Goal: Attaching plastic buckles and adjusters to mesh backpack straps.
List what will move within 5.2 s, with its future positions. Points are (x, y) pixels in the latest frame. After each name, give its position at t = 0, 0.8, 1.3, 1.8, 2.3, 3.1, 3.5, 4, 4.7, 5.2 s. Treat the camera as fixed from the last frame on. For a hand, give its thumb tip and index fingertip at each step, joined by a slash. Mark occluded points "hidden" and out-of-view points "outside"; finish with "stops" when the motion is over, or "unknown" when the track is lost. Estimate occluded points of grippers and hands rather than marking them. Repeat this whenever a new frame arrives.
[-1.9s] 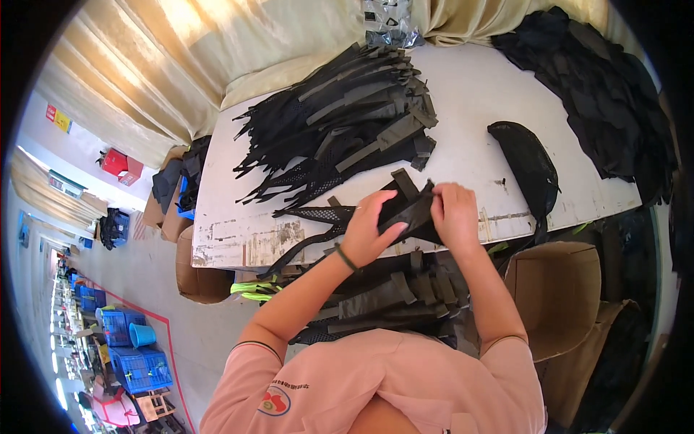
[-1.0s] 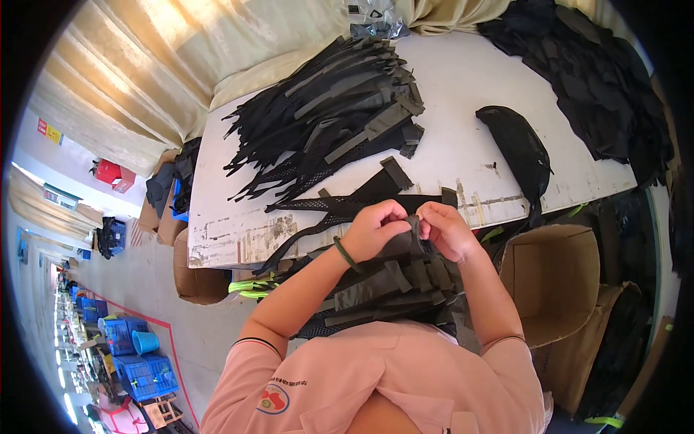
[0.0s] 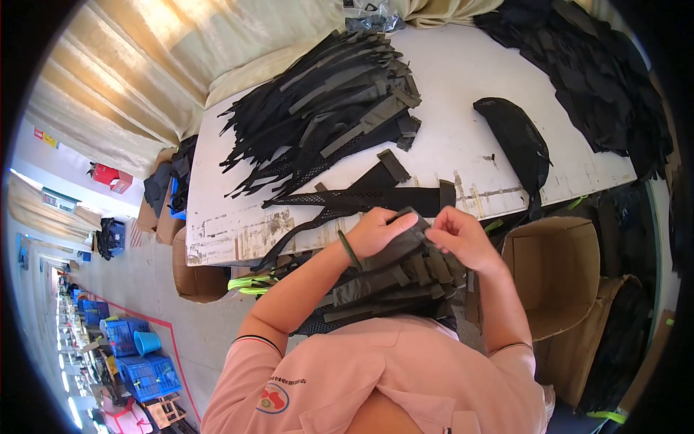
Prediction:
black and olive mesh strap: (388, 250) (410, 251) hidden hidden hidden hidden hidden hidden hidden hidden
black and olive mesh strap: (367, 200) (370, 200) (342, 227) (332, 241) (338, 243) (358, 255) (357, 248) (370, 238) (374, 257) (374, 257)
black and olive mesh strap: (362, 187) (362, 187) (362, 187) (362, 187) (362, 187) (362, 187) (362, 187) (362, 187) (339, 206) (367, 214)
left hand: (414, 219)/(409, 232) (400, 244)/(402, 216) (400, 216)/(398, 213) (396, 228)/(386, 222) (399, 235)/(390, 232) (393, 225)/(388, 216) (385, 212)/(384, 219) (379, 261)/(379, 243) (348, 229)/(340, 209) (375, 223)/(377, 210)
right hand: (431, 237)/(436, 233) (448, 196)/(462, 198) (410, 213)/(422, 197) (406, 218)/(406, 212) (403, 213)/(403, 226) (417, 210)/(421, 208) (418, 211)/(421, 213) (419, 207)/(419, 212) (448, 251)/(457, 244) (412, 190)/(422, 177)

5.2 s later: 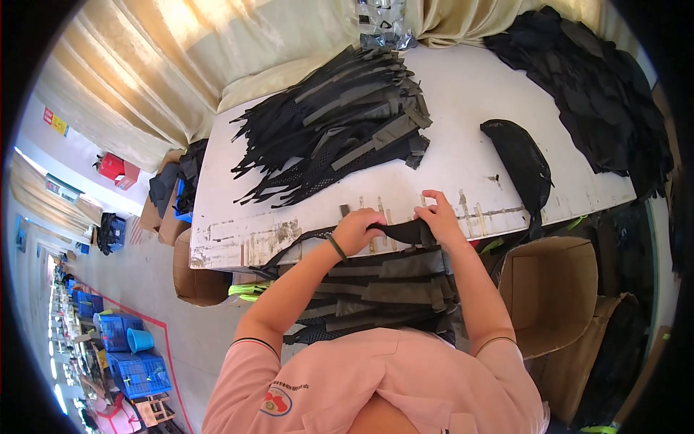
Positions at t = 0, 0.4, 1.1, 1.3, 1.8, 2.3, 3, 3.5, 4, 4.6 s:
black and olive mesh strap: (374, 228) (370, 242) (374, 259) (377, 263) (369, 262) (364, 257) (356, 261) (359, 267) (371, 272) (378, 271)
left hand: (381, 237)/(383, 225) (403, 224)/(405, 224) (402, 240)/(407, 226) (404, 243)/(402, 236) (395, 253)/(388, 244) (384, 234)/(390, 229) (387, 230)/(385, 229) (393, 258)/(396, 243) (372, 277)/(369, 266) (343, 178)/(329, 150)
right hand: (418, 207)/(427, 194) (428, 205)/(438, 196) (417, 227)/(416, 210) (414, 229)/(411, 220) (432, 214)/(436, 221) (407, 247)/(398, 244) (404, 244)/(408, 225) (402, 244)/(409, 245) (435, 255)/(442, 252) (382, 168)/(385, 137)

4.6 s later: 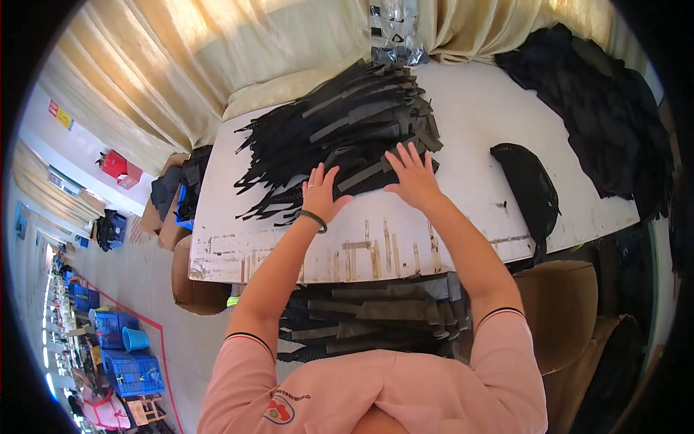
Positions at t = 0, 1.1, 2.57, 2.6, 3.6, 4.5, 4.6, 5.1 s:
black and olive mesh strap: hidden (376, 252) (371, 299) (371, 299) (378, 305) hidden hidden hidden
black and olive mesh strap: hidden hidden (382, 230) (382, 230) (382, 224) (376, 283) (378, 286) (382, 308)
left hand: (348, 197)/(335, 168) (383, 251)/(381, 223) (399, 274)/(405, 269) (397, 271)/(404, 266) (419, 322)/(419, 300) (403, 265)/(392, 264) (400, 273)/(390, 269) (402, 309)/(396, 305)
right hand: (388, 189)/(393, 157) (432, 238)/(435, 223) (415, 294)/(406, 289) (413, 299)/(403, 293) (438, 236)/(451, 232) (412, 260)/(413, 248) (410, 264)/(409, 256) (436, 236)/(437, 248)

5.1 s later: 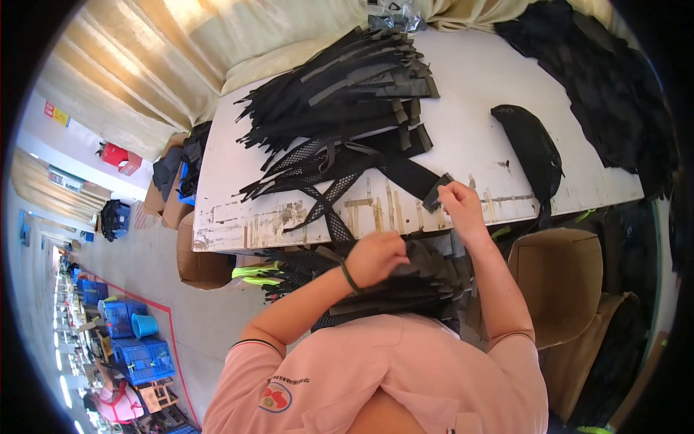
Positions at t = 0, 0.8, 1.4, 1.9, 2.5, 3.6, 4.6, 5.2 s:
black and olive mesh strap: (397, 170) (372, 245) (367, 249) (372, 251) (386, 253) hidden hidden hidden
black and olive mesh strap: hidden (394, 167) (394, 167) (394, 167) (401, 202) (379, 246) (372, 248) (373, 243)
left hand: (406, 266)/(400, 262) (389, 224)/(393, 221) (391, 225)/(388, 221) (365, 254)/(359, 247) (409, 203)/(404, 187) (399, 240)/(392, 233) (397, 222)/(400, 214) (384, 252)/(380, 236)
right hand: (438, 192)/(440, 204) (412, 244)/(404, 242) (436, 210)/(439, 200) (444, 224)/(443, 212) (432, 196)/(429, 199) (421, 213)/(423, 221) (419, 218)/(422, 213) (434, 221)/(434, 211)

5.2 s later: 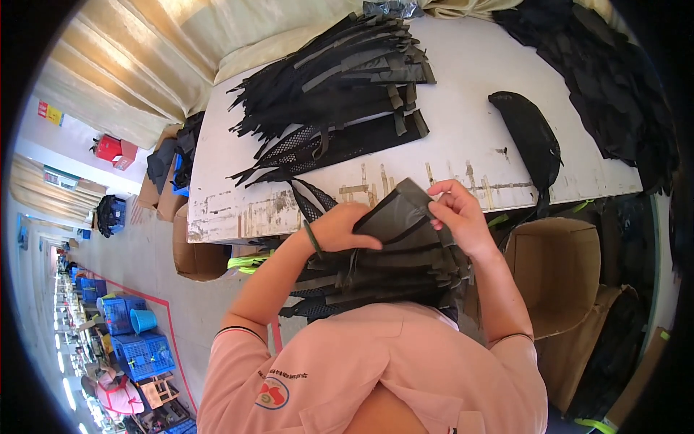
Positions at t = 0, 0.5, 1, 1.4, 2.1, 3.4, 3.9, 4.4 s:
bundle of black and olive mesh straps: (373, 273) (373, 273) (346, 275) (342, 278) (330, 126) (338, 89) stops
clear plastic bag of black buckles: (391, 9) (391, 9) (391, 9) (391, 9) (391, 9) outside outside (158, 97)
left hand: (380, 238)/(377, 222) (368, 250)/(361, 231) (346, 303)/(368, 313) (358, 301)/(381, 288) (371, 169)/(379, 174) (371, 195)/(381, 167) (371, 187)/(379, 157) (249, 152)/(275, 127)
right hand: (432, 207)/(431, 197) (362, 261)/(355, 223) (375, 275)/(375, 225) (356, 293)/(350, 273) (365, 130)/(340, 84) outside outside (158, 64)/(150, 57)

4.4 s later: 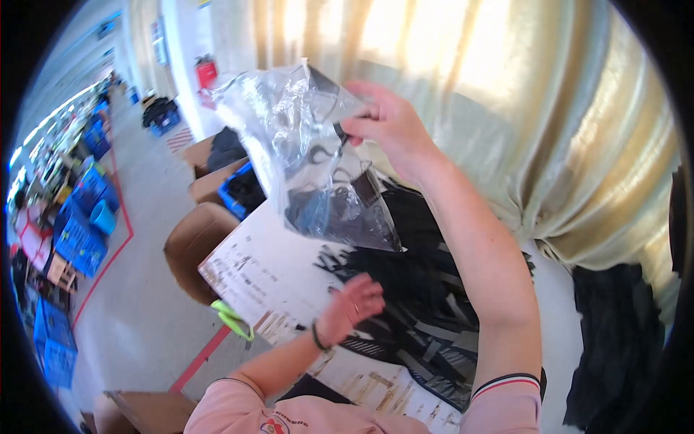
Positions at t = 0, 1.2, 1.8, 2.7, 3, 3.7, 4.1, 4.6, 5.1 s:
clear plastic bag of black buckles: (309, 157) (265, 287) (271, 285) (292, 287) (281, 280) (288, 283) stops
black and olive mesh strap: hidden hidden (416, 375) (416, 375) (416, 375) (416, 375) (416, 375) (416, 375) (413, 402)
left hand: (334, 289)/(370, 280) (213, 243)/(225, 236) (280, 287)/(272, 258) (240, 208)/(243, 212) (232, 202)/(235, 202) (259, 404)/(260, 406) (279, 380)/(277, 377) (305, 382)/(301, 390) (374, 349)/(380, 352)
right hand: (346, 125)/(343, 98) (302, 333)/(303, 314) (385, 373)/(402, 352) (388, 380)/(401, 360) (386, 382)/(401, 363) outside outside (418, 411)/(421, 406) (419, 406)/(420, 402)

